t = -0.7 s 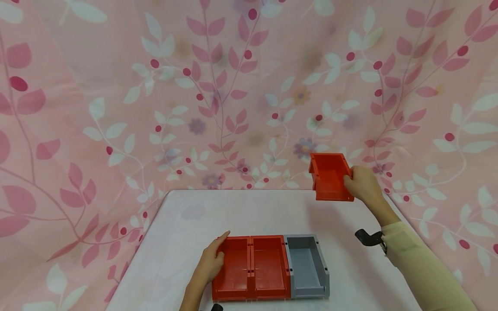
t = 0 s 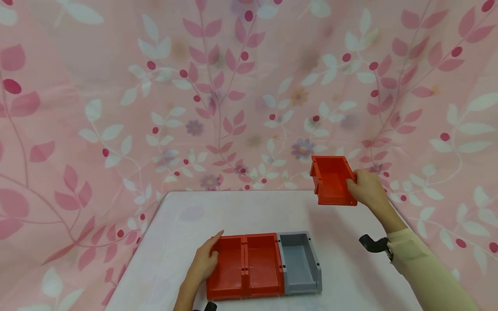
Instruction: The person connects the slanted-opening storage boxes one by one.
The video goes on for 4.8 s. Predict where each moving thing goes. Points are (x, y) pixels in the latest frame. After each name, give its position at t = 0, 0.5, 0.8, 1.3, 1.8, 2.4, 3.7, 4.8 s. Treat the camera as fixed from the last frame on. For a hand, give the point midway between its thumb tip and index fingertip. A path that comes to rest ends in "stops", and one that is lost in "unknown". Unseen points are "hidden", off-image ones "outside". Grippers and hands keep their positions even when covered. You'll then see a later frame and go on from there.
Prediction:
red slanted-opening storage box: (334, 181) (336, 186) (336, 188) (336, 193) (337, 197) (335, 203) (334, 219) (332, 233)
connected row of two red boxes and one gray box: (263, 265) (259, 264) (259, 263) (259, 260) (258, 257) stops
right hand: (349, 181) (352, 187) (352, 189) (350, 193) (351, 198) (350, 203) (349, 220) (347, 234)

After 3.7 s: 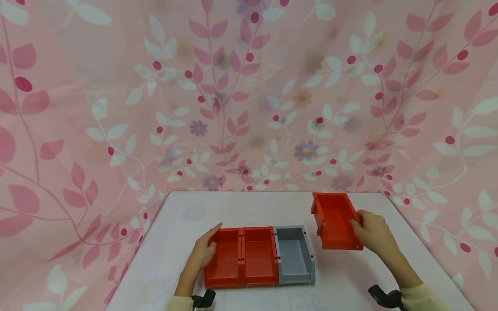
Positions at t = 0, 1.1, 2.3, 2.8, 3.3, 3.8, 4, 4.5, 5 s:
red slanted-opening storage box: (337, 221) (335, 235) (332, 244) (330, 247) (330, 247) (328, 249) (329, 250) (327, 252) (326, 254)
right hand: (352, 222) (350, 236) (345, 245) (344, 247) (345, 250) (343, 252) stops

